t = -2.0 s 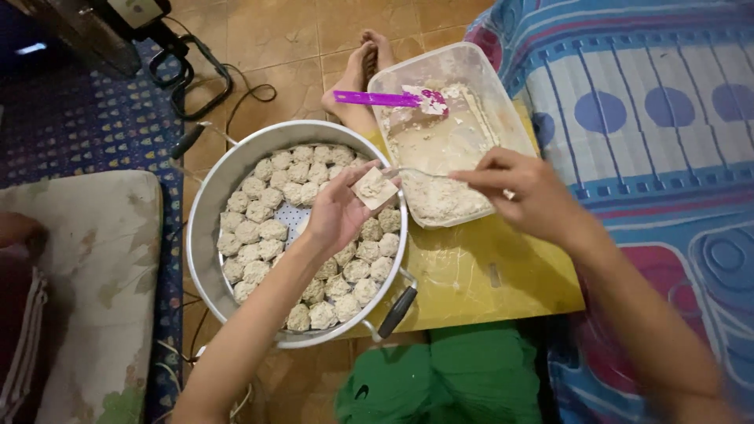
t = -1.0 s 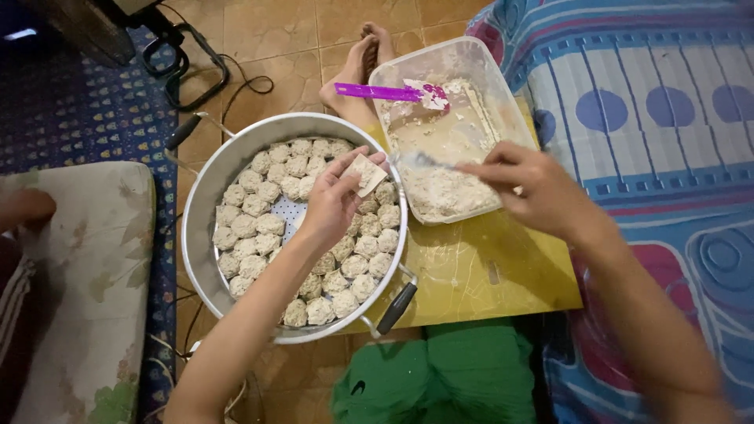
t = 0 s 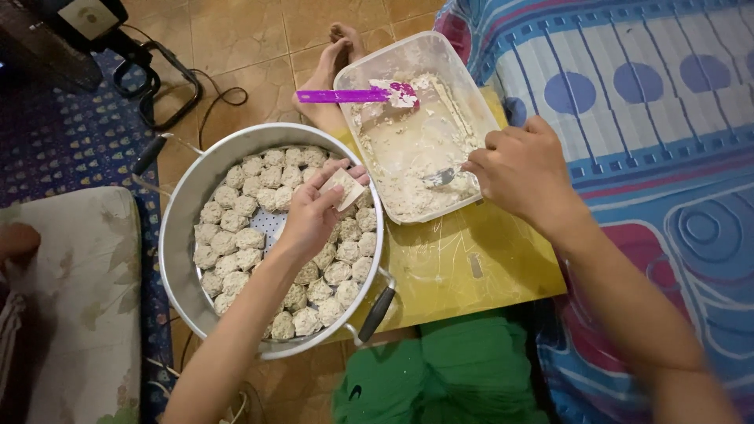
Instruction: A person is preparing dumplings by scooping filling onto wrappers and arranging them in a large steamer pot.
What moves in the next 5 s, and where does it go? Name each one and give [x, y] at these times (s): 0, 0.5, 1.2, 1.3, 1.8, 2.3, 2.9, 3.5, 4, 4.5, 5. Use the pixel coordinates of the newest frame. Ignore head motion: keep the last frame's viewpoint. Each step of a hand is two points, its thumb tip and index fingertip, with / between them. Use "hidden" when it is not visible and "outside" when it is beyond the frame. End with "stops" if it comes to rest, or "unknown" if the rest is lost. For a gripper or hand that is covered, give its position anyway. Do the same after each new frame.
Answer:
metal fork: [459, 171] [456, 172] [455, 175] [454, 174] [386, 178] [384, 189] [389, 181] [436, 144] [473, 170] [468, 167] [464, 162]
left hand: [342, 188]/[344, 159] [343, 189]/[349, 161] [342, 187]/[348, 161] [341, 185]/[349, 160] [322, 174]/[350, 160] [331, 183]/[336, 157] [330, 184]/[339, 158] [339, 189]/[337, 156] [349, 207]/[340, 159] stops
right hand: [469, 160]/[473, 159] [467, 162]/[471, 159] [473, 164]/[471, 160] [472, 166]/[471, 163] [433, 182]/[407, 176] [434, 195]/[404, 191] [446, 183]/[408, 177] [486, 149]/[454, 140] [495, 159]/[494, 160] [486, 158]/[487, 156] [481, 156]/[484, 152]

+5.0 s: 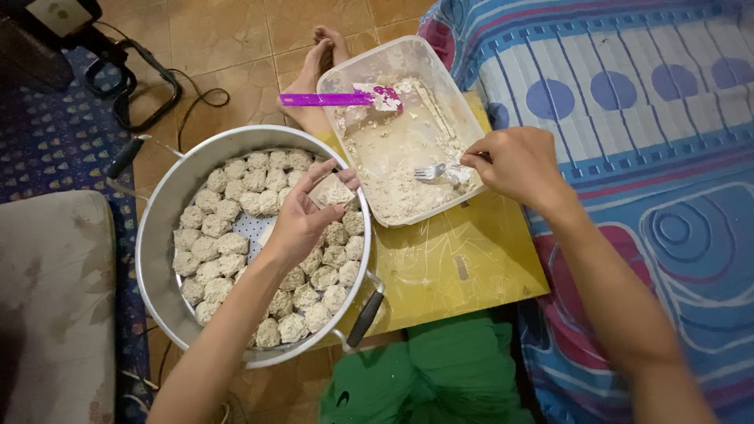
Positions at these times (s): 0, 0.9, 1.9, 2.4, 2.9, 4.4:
metal fork: [452, 167] [376, 187] [389, 183] [466, 167] [458, 171] [373, 189]
left hand: [343, 213]/[331, 160] [319, 179]/[336, 160] [329, 194]/[330, 160] [329, 192]/[329, 162] [331, 193]/[331, 163] [319, 181]/[326, 156]
right hand: [469, 161]/[472, 157] [427, 194]/[394, 190] [441, 191]/[407, 187] [482, 160]/[484, 163] [477, 164]/[483, 175] [421, 203]/[392, 195]

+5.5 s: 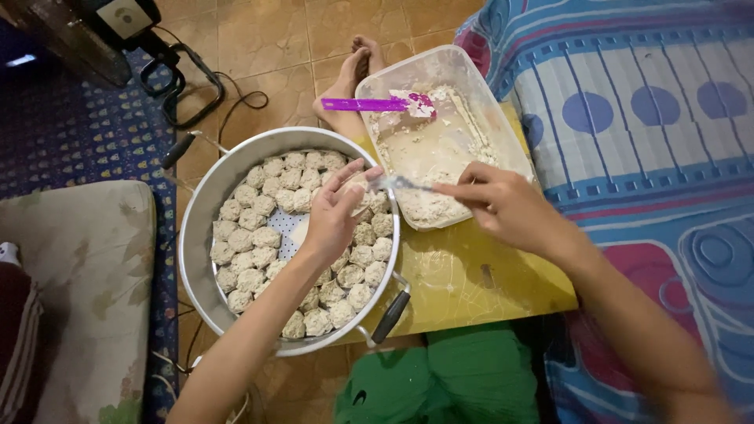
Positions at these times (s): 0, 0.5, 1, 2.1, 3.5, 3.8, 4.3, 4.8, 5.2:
metal fork: [417, 186] [509, 177] [493, 179] [491, 174] [409, 200] [406, 198] [411, 200] [522, 162] [503, 176]
right hand: [465, 197]/[436, 191] [530, 169]/[535, 177] [514, 175]/[516, 185] [509, 173]/[506, 168] [461, 200]/[431, 200] [459, 203]/[426, 200] [464, 207]/[430, 204] [541, 163]/[546, 156] [525, 169]/[528, 183]

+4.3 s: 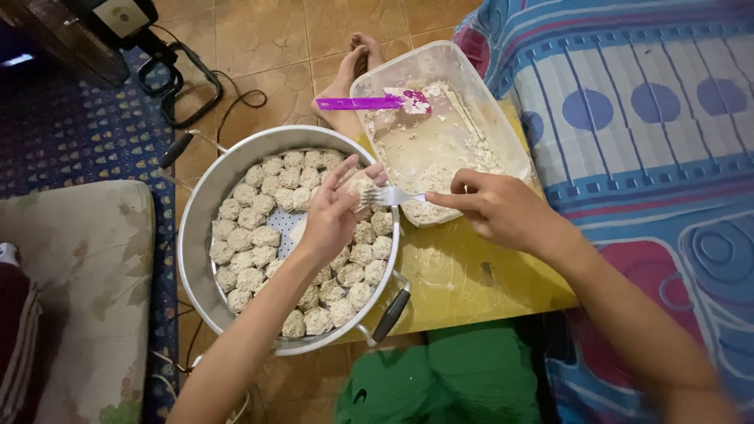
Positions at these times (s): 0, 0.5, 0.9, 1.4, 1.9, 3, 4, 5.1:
metal fork: [409, 197] [520, 158] [501, 172] [496, 170] [493, 168] [406, 198] [491, 174] [488, 167]
right hand: [462, 203]/[428, 200] [539, 159]/[544, 151] [523, 165]/[526, 178] [520, 166]/[514, 166] [520, 164]/[518, 162] [452, 203]/[425, 202] [512, 170]/[513, 181] [509, 168]/[508, 163]

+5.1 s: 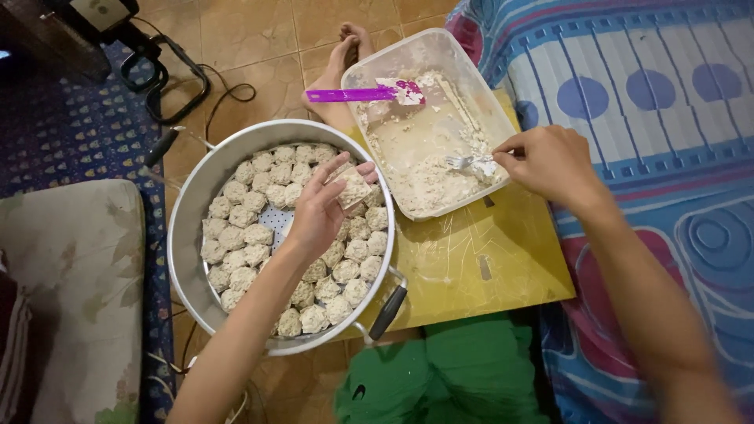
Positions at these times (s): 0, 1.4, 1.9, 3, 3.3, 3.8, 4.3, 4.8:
metal fork: [483, 159] [406, 191] [403, 187] [484, 165] [473, 167] [479, 153] [472, 170] [460, 166]
left hand: [342, 181]/[345, 152] [354, 189]/[359, 155] [342, 180]/[351, 152] [337, 182]/[333, 150] [333, 186]/[329, 157] [338, 185]/[333, 154] [337, 187]/[333, 158] [339, 192]/[335, 164]
right hand: [504, 159]/[503, 154] [456, 192]/[428, 192] [454, 188]/[428, 190] [503, 162]/[499, 160] [491, 164]/[488, 159] [499, 153]/[498, 147] [492, 166]/[492, 164] [474, 163]/[475, 160]

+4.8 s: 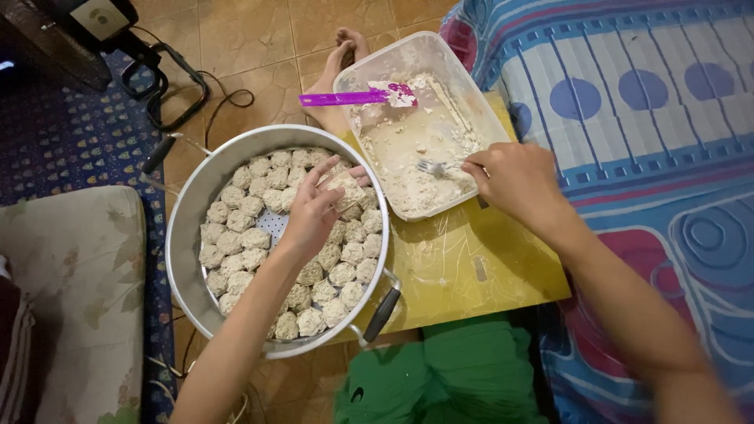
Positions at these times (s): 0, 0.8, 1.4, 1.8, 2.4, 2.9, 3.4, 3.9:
metal fork: [455, 167] [451, 140] [409, 146] [416, 146] [403, 164] [387, 174] [392, 166] [393, 170]
left hand: [335, 195]/[331, 167] [342, 195]/[336, 167] [338, 194]/[333, 165] [332, 187]/[331, 163] [323, 171]/[344, 154] [338, 177]/[340, 152] [336, 183]/[330, 153] [330, 183]/[328, 152]
right hand: [469, 164]/[470, 161] [472, 132]/[475, 133] [421, 139]/[420, 139] [433, 143]/[431, 137] [440, 166]/[421, 159] [437, 176]/[410, 177] [440, 173]/[412, 166] [444, 176]/[410, 170]

